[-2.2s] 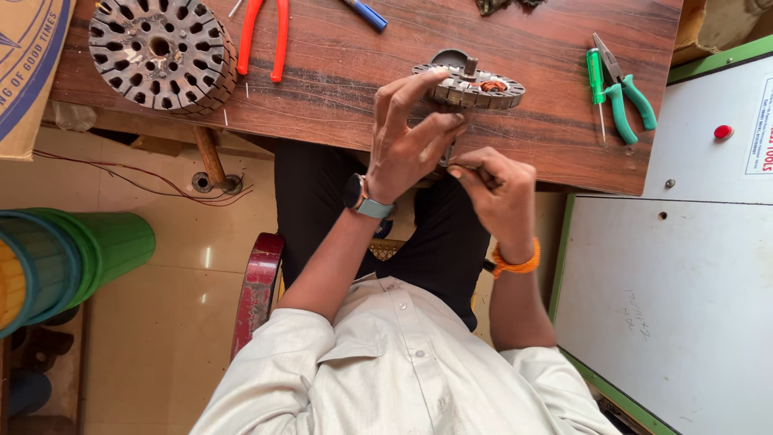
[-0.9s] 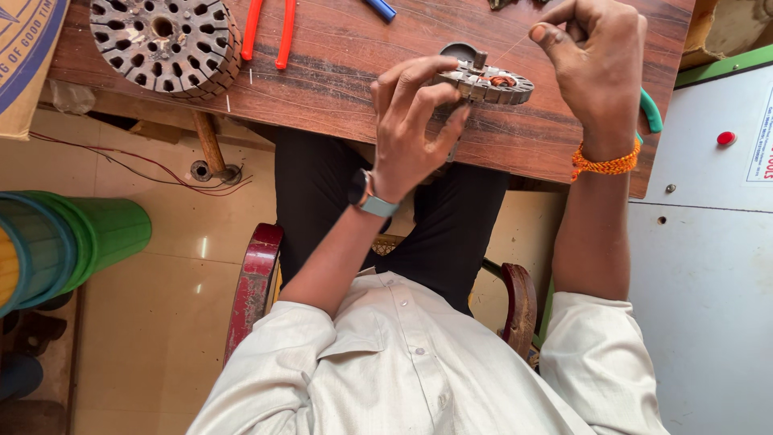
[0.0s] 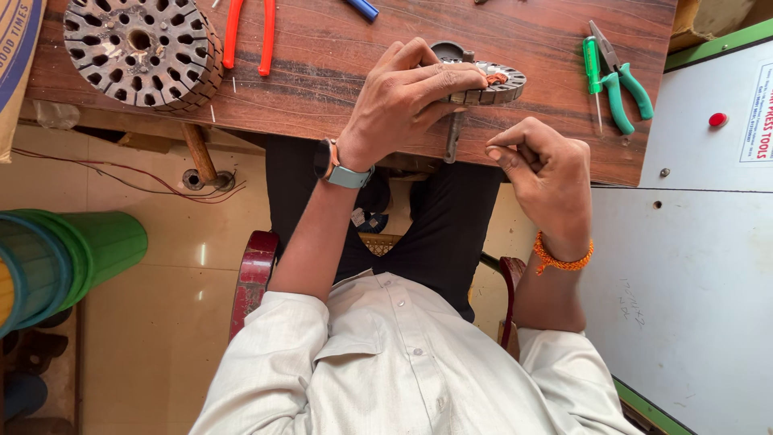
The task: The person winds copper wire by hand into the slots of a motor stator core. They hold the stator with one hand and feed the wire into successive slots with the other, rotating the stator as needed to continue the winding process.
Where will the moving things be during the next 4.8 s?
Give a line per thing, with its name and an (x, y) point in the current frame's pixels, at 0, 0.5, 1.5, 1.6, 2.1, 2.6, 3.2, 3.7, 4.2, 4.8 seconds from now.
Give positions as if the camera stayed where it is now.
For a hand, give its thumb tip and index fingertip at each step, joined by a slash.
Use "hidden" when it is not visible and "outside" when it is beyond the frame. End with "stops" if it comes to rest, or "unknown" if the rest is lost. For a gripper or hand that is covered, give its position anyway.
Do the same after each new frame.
thin copper wire: (492, 118) (495, 111) (477, 121) hidden hidden hidden hidden (513, 45) (506, 76) (496, 117)
left hand: (463, 108)/(483, 74) (458, 103)/(480, 68) (453, 102)/(479, 65) (453, 102)/(479, 65) (457, 126)/(465, 115) (455, 111)/(442, 112) (455, 105)/(445, 112) (458, 118)/(446, 107) (470, 104)/(488, 70) (466, 104)/(491, 70)
right hand: (499, 148)/(498, 146) (501, 134)/(508, 134) (471, 155)/(476, 155) (465, 159)/(469, 160) (431, 172)/(431, 167) (484, 105)/(488, 108) (496, 25)/(499, 30) (542, 18)/(551, 24) (574, 75)/(582, 75) (509, 149)/(512, 146)

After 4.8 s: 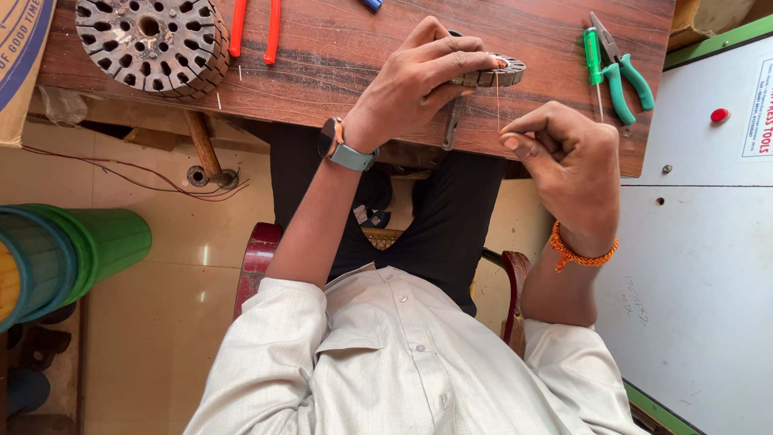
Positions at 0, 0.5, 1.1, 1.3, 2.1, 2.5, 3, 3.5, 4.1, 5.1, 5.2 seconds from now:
slotted stator core with copper coil: (478, 71) (471, 65) (473, 65) (472, 65) (457, 58) (464, 57) (464, 58) (465, 58) (471, 66) (480, 60) (481, 61)
thin copper wire: (498, 103) (515, 75) hidden hidden hidden hidden (499, 20) hidden hidden hidden hidden
left hand: (468, 93)/(493, 57) (458, 80)/(488, 48) (463, 81)/(490, 43) (455, 95)/(467, 83) (445, 82)/(437, 87) (450, 88)/(447, 91) (450, 75)/(455, 73) (452, 83)/(445, 66) (467, 83)/(491, 33) (473, 78)/(494, 43) (473, 78)/(493, 42)
right hand: (511, 135)/(514, 132) (531, 89)/(538, 93) (442, 155)/(445, 151) (431, 150)/(435, 146) (488, 34)/(489, 37) (491, 10)/(503, 11) outside/(546, 5) outside/(625, 1) (592, 69)/(602, 73) (582, 74)/(562, 80) (580, 78)/(561, 84)

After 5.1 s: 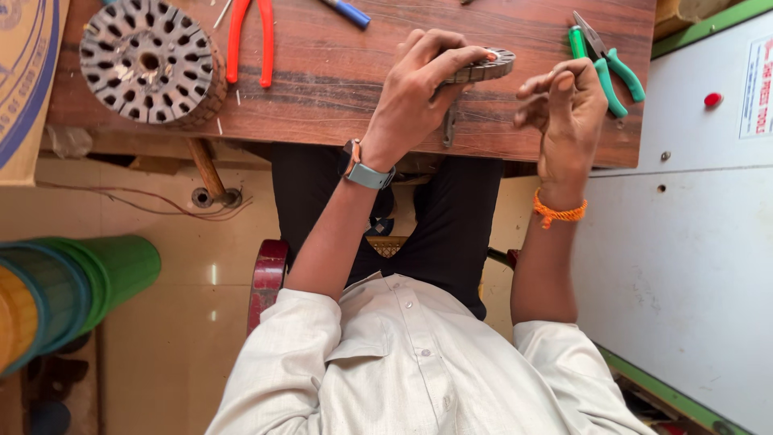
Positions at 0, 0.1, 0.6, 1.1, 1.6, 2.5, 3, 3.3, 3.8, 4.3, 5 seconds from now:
slotted stator core with copper coil: (469, 66) (470, 67) (465, 63) (463, 64) (464, 64) (466, 65) (465, 64) (464, 65) (454, 65) (440, 68) (467, 66)
left hand: (463, 85)/(481, 50) (463, 84)/(480, 49) (446, 81)/(473, 48) (447, 83)/(467, 48) (443, 83)/(470, 48) (444, 84)/(472, 50) (442, 84)/(467, 51) (443, 85)/(466, 51) (449, 110)/(453, 98) (443, 95)/(431, 99) (467, 97)/(461, 59)
right hand: (569, 74)/(550, 80) (567, 78)/(550, 84) (510, 87)/(487, 93) (471, 95)/(472, 95) (473, 92)/(467, 91) (472, 95)/(464, 96) (462, 107)/(453, 108) (452, 117)/(446, 112) (455, 140)/(454, 124) (466, 69)/(466, 64) (512, 22)/(521, 28)

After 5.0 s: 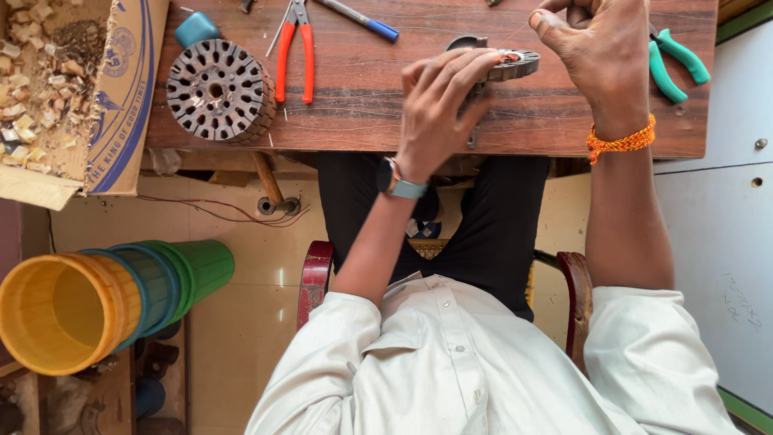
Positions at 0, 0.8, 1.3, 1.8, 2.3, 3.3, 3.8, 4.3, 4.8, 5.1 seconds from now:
slotted stator core with copper coil: (493, 65) (490, 67) (488, 66) (481, 68) (476, 68) (492, 68) (486, 68) (476, 69) (485, 69) (494, 71)
left hand: (496, 96)/(486, 60) (485, 89)/(494, 56) (485, 91)/(493, 62) (478, 99)/(463, 104) (480, 95)/(468, 105) (491, 87)/(493, 55) (486, 103)/(478, 102) (482, 95)/(467, 111) (482, 92)/(470, 95) (494, 89)/(500, 55)
right hand: (537, 17)/(548, 22) (514, 89)/(521, 84) (490, 133)/(492, 129) (498, 110)/(499, 107) (501, 33)/(503, 32) (524, 106)/(525, 103) (484, 135)/(486, 133) (495, 54)/(496, 51) (531, 13)/(533, 15) (560, 28)/(568, 30)

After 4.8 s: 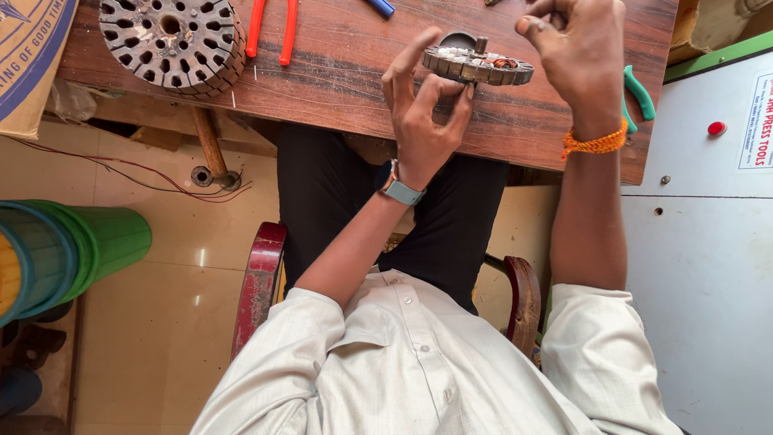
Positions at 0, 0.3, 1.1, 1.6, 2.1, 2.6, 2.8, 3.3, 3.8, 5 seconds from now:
left hand: (472, 90)/(459, 90) (482, 89)/(497, 55) (477, 89)/(496, 60) (473, 97)/(457, 104) (472, 94)/(458, 106) (491, 96)/(484, 62) (484, 90)/(500, 35) (485, 87)/(503, 29) (485, 93)/(501, 61) (474, 96)/(462, 107)
right hand: (527, 21)/(529, 23) (553, 41)/(559, 45) (465, 127)/(470, 124) (490, 109)/(493, 107) (496, 43)/(497, 42) (540, 22)/(543, 25) (550, 42)/(557, 46) (519, 92)/(525, 93) (471, 128)/(474, 120) (488, 45)/(494, 43)

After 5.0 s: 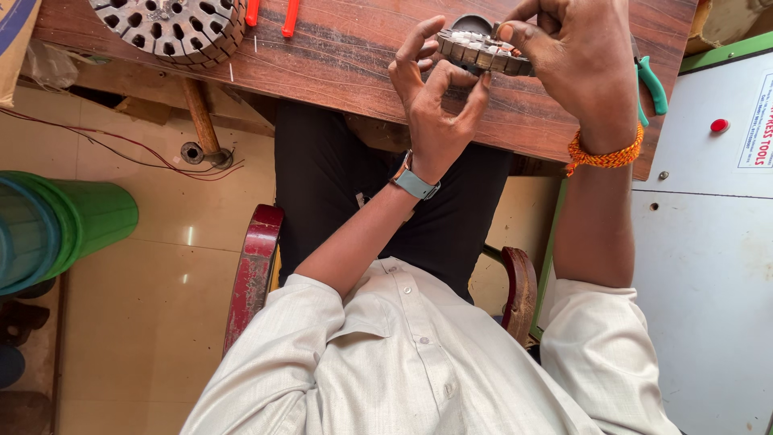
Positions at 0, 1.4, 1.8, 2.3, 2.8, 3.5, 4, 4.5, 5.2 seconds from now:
slotted stator core with copper coil: (488, 52) (505, 58) (503, 61) (504, 60) (504, 60) (496, 54) (487, 54) (495, 55) (503, 59)
left hand: (487, 81)/(474, 92) (509, 84)/(504, 54) (498, 74)/(520, 18) (495, 73)/(516, 11) (499, 70)/(514, 7) (489, 94)/(481, 89) (480, 92)/(469, 95) (486, 82)/(477, 81) (496, 78)/(509, 26)

